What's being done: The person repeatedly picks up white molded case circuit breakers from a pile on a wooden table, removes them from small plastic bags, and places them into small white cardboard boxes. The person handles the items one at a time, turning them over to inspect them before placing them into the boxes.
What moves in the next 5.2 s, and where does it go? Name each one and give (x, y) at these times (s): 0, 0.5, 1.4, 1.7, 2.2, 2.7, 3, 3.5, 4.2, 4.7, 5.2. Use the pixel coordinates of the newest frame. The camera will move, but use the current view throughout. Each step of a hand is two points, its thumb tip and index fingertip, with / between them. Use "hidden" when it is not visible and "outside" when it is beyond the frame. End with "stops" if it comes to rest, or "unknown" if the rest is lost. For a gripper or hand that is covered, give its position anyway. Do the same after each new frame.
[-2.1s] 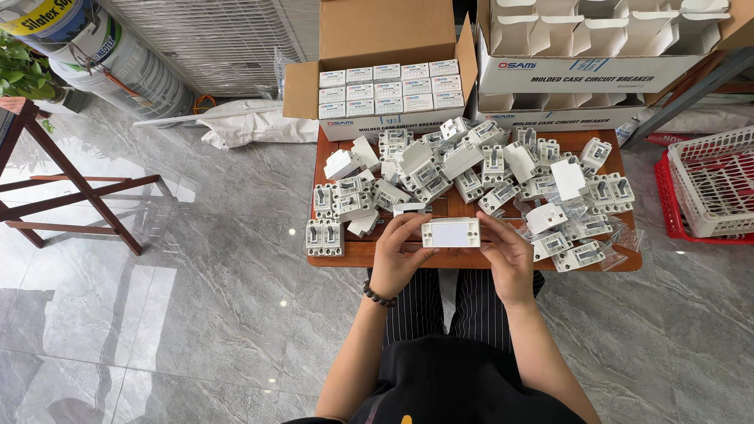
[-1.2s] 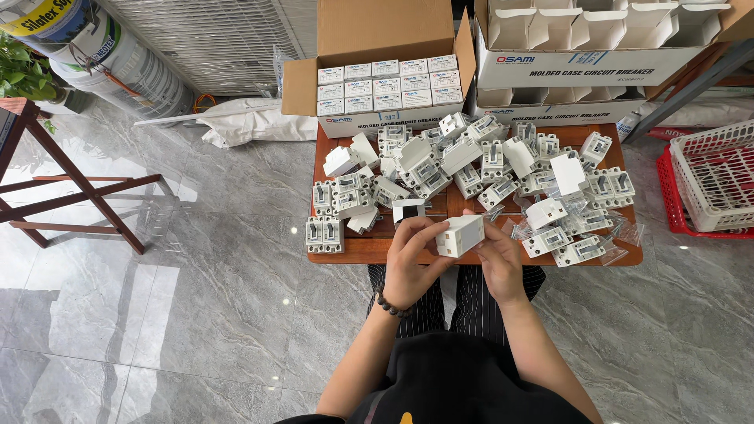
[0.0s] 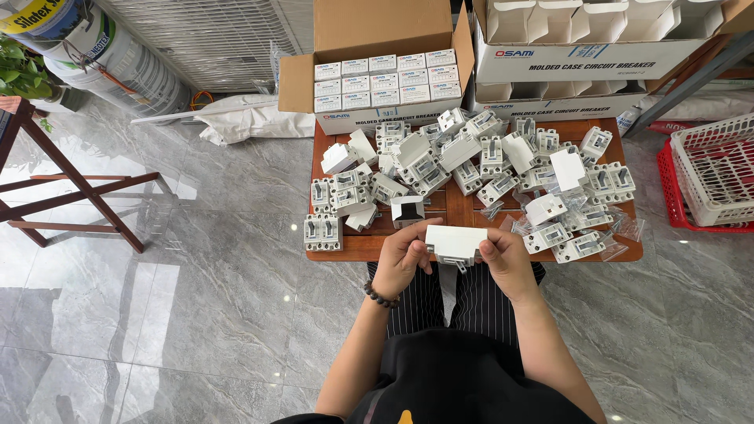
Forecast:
white circuit breaker: (455, 245) (454, 248) (433, 231) (408, 223) (405, 220) (405, 229) (413, 234) (420, 231) (402, 202) stops
left hand: (421, 240)/(436, 221) (426, 236)/(433, 245) (411, 237)/(412, 210) (385, 224)/(388, 206) (383, 221)/(383, 205) (414, 228)/(390, 208) (409, 225)/(400, 216) (391, 229)/(406, 206) (375, 202)/(386, 192) (364, 200)/(376, 193) (382, 197)/(388, 187)
right hand: (476, 241)/(484, 260) (484, 228)/(484, 276) (458, 223)/(462, 264) (441, 214)/(443, 217) (429, 221)/(438, 212) (408, 243)/(414, 214) (413, 246)/(417, 216) (423, 246)/(431, 207) (410, 222)/(408, 211) (414, 218)/(414, 201) (416, 218)/(419, 189)

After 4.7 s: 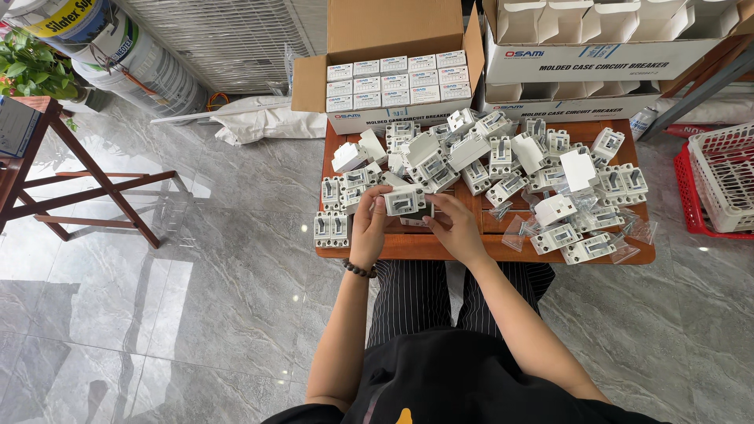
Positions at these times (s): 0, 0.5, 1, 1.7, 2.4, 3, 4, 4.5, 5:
small clear bag of screws: (514, 233) (514, 233) (514, 233) (514, 233) (514, 233) (514, 233) (514, 227) (484, 241) (444, 215)
left hand: (376, 198)/(388, 191) (393, 195)/(400, 186) (414, 202)/(406, 195) (417, 208)/(406, 193) (411, 218)/(411, 202) (410, 215)/(416, 204) (418, 230)/(421, 219) (452, 243)/(460, 232) (447, 229)/(449, 225)
right hand: (425, 216)/(425, 200) (426, 217)/(430, 188) (421, 223)/(425, 192) (423, 219)/(425, 190) (426, 224)/(423, 194) (425, 221)/(422, 194) (491, 248)/(496, 235) (495, 233)/(489, 209) (460, 233)/(458, 214)

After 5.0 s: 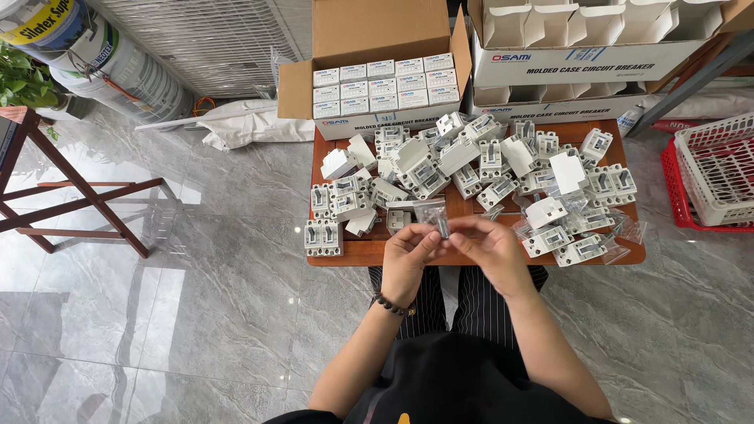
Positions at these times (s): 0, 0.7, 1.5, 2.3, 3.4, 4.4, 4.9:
small clear bag of screws: (435, 220) (439, 233) (447, 239) (454, 232) (445, 239) (413, 222) (401, 216)
left hand: (438, 233)/(441, 229) (435, 232)/(438, 232) (435, 228)/(438, 230) (429, 232)/(439, 228) (441, 249)/(443, 248) (405, 221)/(399, 220) (413, 219)/(407, 225)
right hand: (452, 238)/(449, 219) (449, 246)/(449, 240) (456, 231)/(461, 208) (470, 224)/(464, 212) (447, 247)/(453, 225) (414, 226)/(417, 208) (417, 226)/(421, 208)

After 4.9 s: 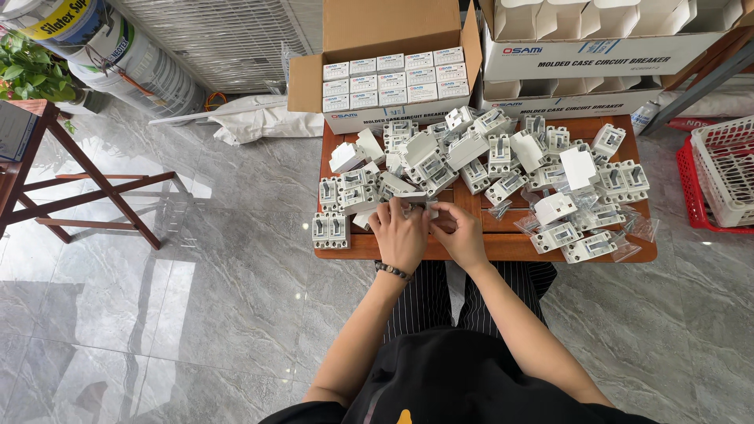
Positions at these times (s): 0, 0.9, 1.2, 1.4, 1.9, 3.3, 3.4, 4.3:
left hand: (422, 213)/(416, 219) (393, 222)/(396, 211) (399, 212)/(395, 206) (399, 209)/(388, 179) (402, 218)/(410, 211) (397, 218)/(405, 214) (397, 218)/(405, 214) (403, 224)/(408, 218)
right hand: (425, 220)/(430, 203) (425, 219)/(422, 208) (421, 214)/(421, 209) (422, 214)/(432, 178) (420, 224)/(413, 209) (421, 220)/(417, 215) stops

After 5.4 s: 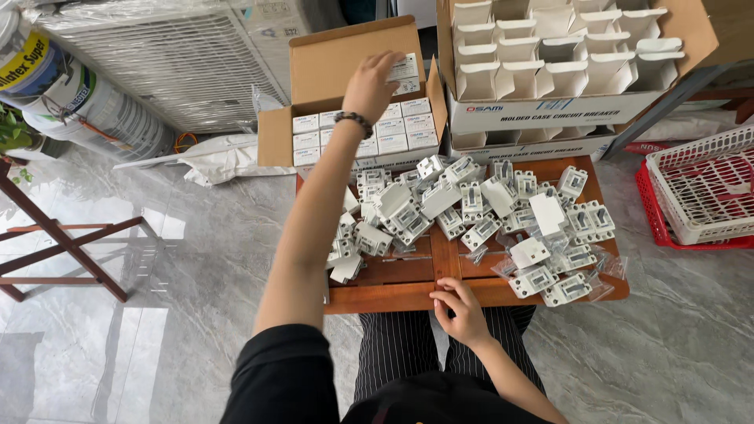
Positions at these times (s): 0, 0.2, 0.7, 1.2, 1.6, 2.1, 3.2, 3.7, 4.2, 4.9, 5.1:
small white cardboard box: (402, 73) (418, 82) (417, 84) (405, 93) stops
small white cardboard box: (655, 71) (655, 71) (655, 71) (655, 71) (651, 70) (651, 66) (510, 160) (418, 267) (434, 249) stops
left hand: (397, 86)/(404, 59) (408, 85)/(418, 66) (410, 91)/(420, 78) (432, 169)/(420, 149) (408, 277)/(411, 267) (369, 285)/(376, 277) (409, 287)/(408, 270) (408, 272)/(406, 245) (426, 258)/(417, 230) (331, 263)/(323, 244) (329, 266)/(324, 251)
right hand: (435, 301)/(431, 294) (436, 299)/(432, 294) (436, 299)/(430, 295) (472, 236)/(474, 241) (644, 74)/(642, 73) (624, 75)/(636, 75) (550, 159)/(549, 192) (414, 279)/(414, 279) (437, 263)/(446, 250) (423, 293)/(428, 282) (418, 295)/(418, 286)

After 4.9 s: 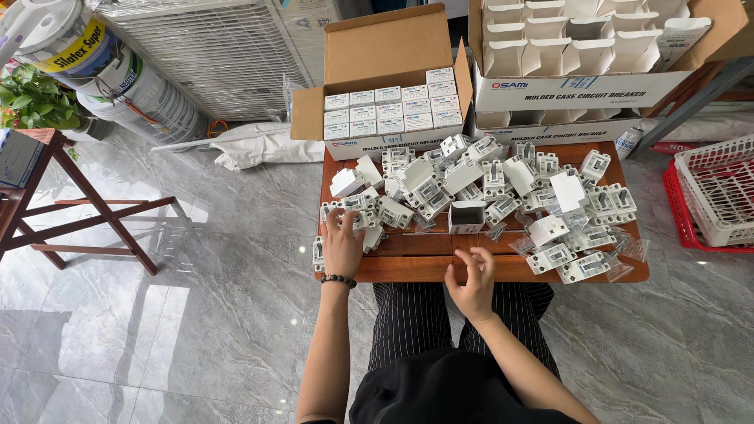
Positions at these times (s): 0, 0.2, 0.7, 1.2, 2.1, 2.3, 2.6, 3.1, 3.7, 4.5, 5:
white circuit breaker: (358, 219) (358, 220) (418, 248) (439, 253) (431, 257) (432, 254) (431, 252) (433, 253) (438, 241) (427, 249) (439, 239)
left hand: (363, 233)/(357, 214) (361, 236)/(357, 221) (422, 259)/(419, 235) (455, 253)/(435, 227) (428, 252)/(425, 247) (442, 261)/(424, 245) (437, 250)/(421, 241) (419, 246)/(425, 242) (425, 257)/(419, 226) (413, 251)/(412, 223) (420, 248)/(416, 221)
right hand: (452, 264)/(457, 252) (446, 265)/(448, 255) (420, 266)/(435, 221) (443, 260)/(445, 238) (440, 265)/(439, 240) (437, 262)/(437, 238) (436, 262)/(437, 238) (439, 262)/(439, 235) (446, 261)/(451, 225) (432, 272)/(448, 238) (452, 255)/(467, 234)

